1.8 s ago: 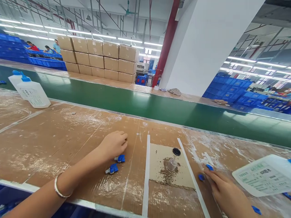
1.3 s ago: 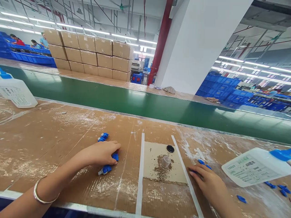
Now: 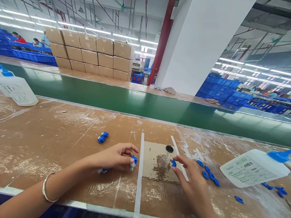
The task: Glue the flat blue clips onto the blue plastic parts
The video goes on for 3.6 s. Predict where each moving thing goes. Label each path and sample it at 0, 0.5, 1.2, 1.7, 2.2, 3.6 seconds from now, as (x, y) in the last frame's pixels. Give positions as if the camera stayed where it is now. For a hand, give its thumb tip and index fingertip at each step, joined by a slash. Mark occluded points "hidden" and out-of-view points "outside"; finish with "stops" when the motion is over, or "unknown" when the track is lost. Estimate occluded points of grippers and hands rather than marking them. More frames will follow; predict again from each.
blue plastic part with white stem: (133, 162) (139, 169) (135, 164) hidden hidden hidden
blue plastic part with white stem: (103, 171) (103, 171) (103, 171) (103, 171) (103, 171) (137, 167)
flat blue clip: (173, 163) (156, 169) hidden hidden hidden hidden
flat blue clip: hidden hidden hidden (199, 162) (196, 167) (163, 165)
left hand: (135, 161)/(139, 155) (140, 169)/(145, 158) (140, 173)/(144, 160) (113, 133)/(116, 135) (115, 152)/(113, 148) (137, 170)/(142, 159)
right hand: (176, 167)/(176, 158) (161, 173)/(162, 162) (135, 178)/(140, 166) (202, 162)/(199, 159) (198, 165)/(195, 166) (165, 168)/(166, 156)

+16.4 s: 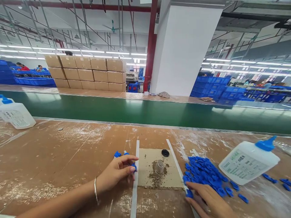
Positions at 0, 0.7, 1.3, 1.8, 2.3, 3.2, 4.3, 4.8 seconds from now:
blue plastic part with white stem: (134, 168) (127, 175) (122, 179) (116, 156) (86, 148) stops
flat blue clip: (189, 194) (156, 171) (142, 181) hidden hidden hidden hidden hidden
blue plastic part with white stem: (117, 155) (117, 155) (117, 155) (118, 156) (118, 157) (129, 162) (119, 157) (112, 156)
left hand: (136, 167)/(139, 161) (138, 182)/(141, 169) (138, 188)/(141, 168) (123, 159)/(126, 155) (117, 152)/(121, 150) (130, 165)/(133, 157) (124, 160)/(126, 156) (116, 150)/(116, 152)
right hand: (186, 192)/(183, 179) (158, 174)/(158, 160) (145, 186)/(148, 173) (175, 185)/(174, 176) unknown

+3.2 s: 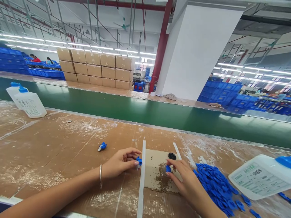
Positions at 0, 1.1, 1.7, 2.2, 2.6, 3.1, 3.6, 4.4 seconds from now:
blue plastic part with white stem: (138, 161) (128, 155) (122, 153) (116, 152) (111, 150) stops
blue plastic part with white stem: (134, 154) (134, 154) (134, 154) (125, 151) (140, 168) (142, 179) (141, 179) hidden
flat blue clip: hidden hidden hidden hidden (173, 169) (160, 179) (147, 181) hidden
left hand: (139, 164)/(141, 157) (132, 159)/(134, 154) (123, 148)/(123, 149) (126, 152)/(129, 150) (142, 167)/(144, 161) (143, 179)/(149, 168) (144, 183)/(148, 170) (118, 148)/(121, 151)
right hand: (170, 172)/(166, 160) (170, 184)/(170, 174) (195, 185)/(189, 185) (198, 198)/(195, 192) (174, 171)/(175, 155) (165, 183)/(165, 167) (147, 186)/(155, 173) (197, 178)/(194, 173)

